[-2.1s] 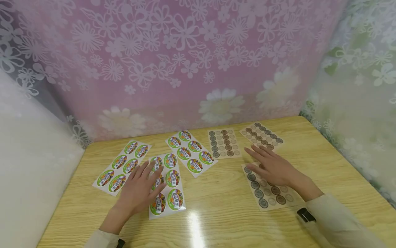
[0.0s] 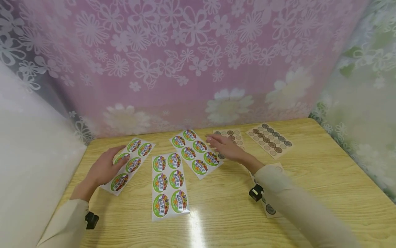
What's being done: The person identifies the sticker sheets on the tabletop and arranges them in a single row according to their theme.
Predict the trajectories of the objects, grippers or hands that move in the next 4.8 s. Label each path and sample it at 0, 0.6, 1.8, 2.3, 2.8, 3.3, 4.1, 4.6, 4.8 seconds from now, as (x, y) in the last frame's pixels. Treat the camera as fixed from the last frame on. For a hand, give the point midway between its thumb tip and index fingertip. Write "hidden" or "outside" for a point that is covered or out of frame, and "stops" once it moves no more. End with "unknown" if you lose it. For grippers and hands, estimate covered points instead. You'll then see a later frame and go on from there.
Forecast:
left hand: (132, 151) (130, 143) (139, 139) stops
right hand: (212, 137) (187, 134) (157, 144) (155, 146) stops

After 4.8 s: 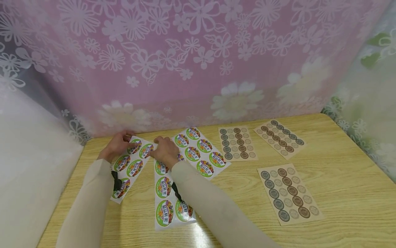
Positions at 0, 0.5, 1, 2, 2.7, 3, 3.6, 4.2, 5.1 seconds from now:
white sheet of green fruit stickers: (128, 166) (129, 167) (129, 167) (124, 167) (123, 167) (126, 168) (126, 175) (122, 192) (118, 200)
left hand: (141, 139) (140, 140) (140, 140) (138, 141) (138, 141) (138, 139) (129, 139) (122, 155) (117, 163)
right hand: (156, 147) (156, 145) (156, 146) (156, 150) (155, 149) (155, 146) (150, 144) (144, 156) (140, 163)

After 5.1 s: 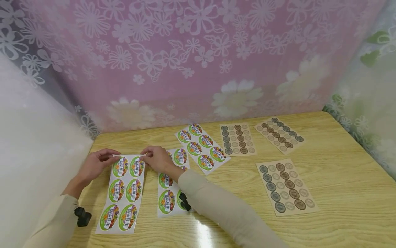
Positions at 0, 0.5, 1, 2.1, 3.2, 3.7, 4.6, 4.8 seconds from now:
white sheet of green fruit stickers: (125, 190) (125, 192) (127, 191) (129, 193) (117, 174) (117, 176) (112, 189) (110, 189)
left hand: (124, 155) (124, 157) (125, 157) (118, 163) (91, 165) (89, 172) (86, 190) (83, 190)
right hand: (145, 156) (144, 157) (143, 156) (140, 158) (149, 180) (152, 169) (149, 174) (148, 173)

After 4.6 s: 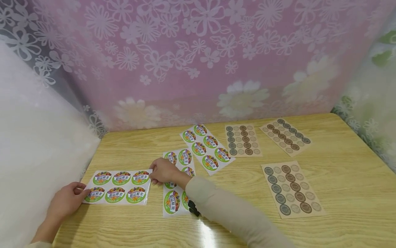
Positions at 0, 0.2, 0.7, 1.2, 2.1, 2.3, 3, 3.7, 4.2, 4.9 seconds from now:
left hand: (93, 187) (91, 188) (88, 187) (88, 186) (89, 184) (92, 180) (112, 171) (141, 163) (162, 159) (173, 154)
right hand: (154, 173) (153, 172) (151, 171) (151, 170) (151, 168) (152, 166) (169, 160) (193, 164) (208, 176) (214, 204)

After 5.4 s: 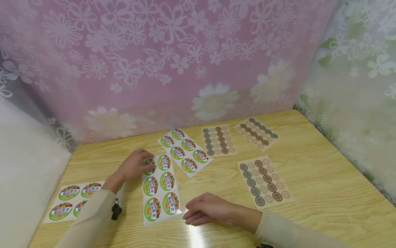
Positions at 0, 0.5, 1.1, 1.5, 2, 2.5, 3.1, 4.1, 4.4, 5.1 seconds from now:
left hand: (159, 161) (159, 162) (159, 163) (158, 160) (157, 162) (157, 162) (153, 162) (138, 174) (134, 180) (132, 193)
right hand: (192, 206) (188, 210) (182, 213) (185, 210) (189, 206) (192, 203) (195, 194) (197, 175) (196, 172) (192, 172)

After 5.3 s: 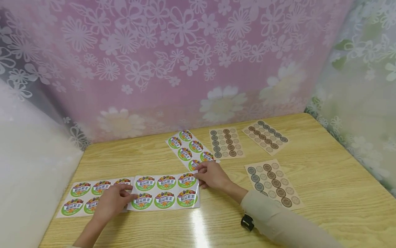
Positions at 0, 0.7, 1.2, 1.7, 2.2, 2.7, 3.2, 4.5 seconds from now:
left hand: (140, 192) (142, 194) (141, 194) (141, 194) (142, 195) (143, 196) (142, 196) (155, 169)
right hand: (199, 173) (199, 172) (198, 171) (198, 171) (198, 171) (199, 171) (200, 172) (212, 166)

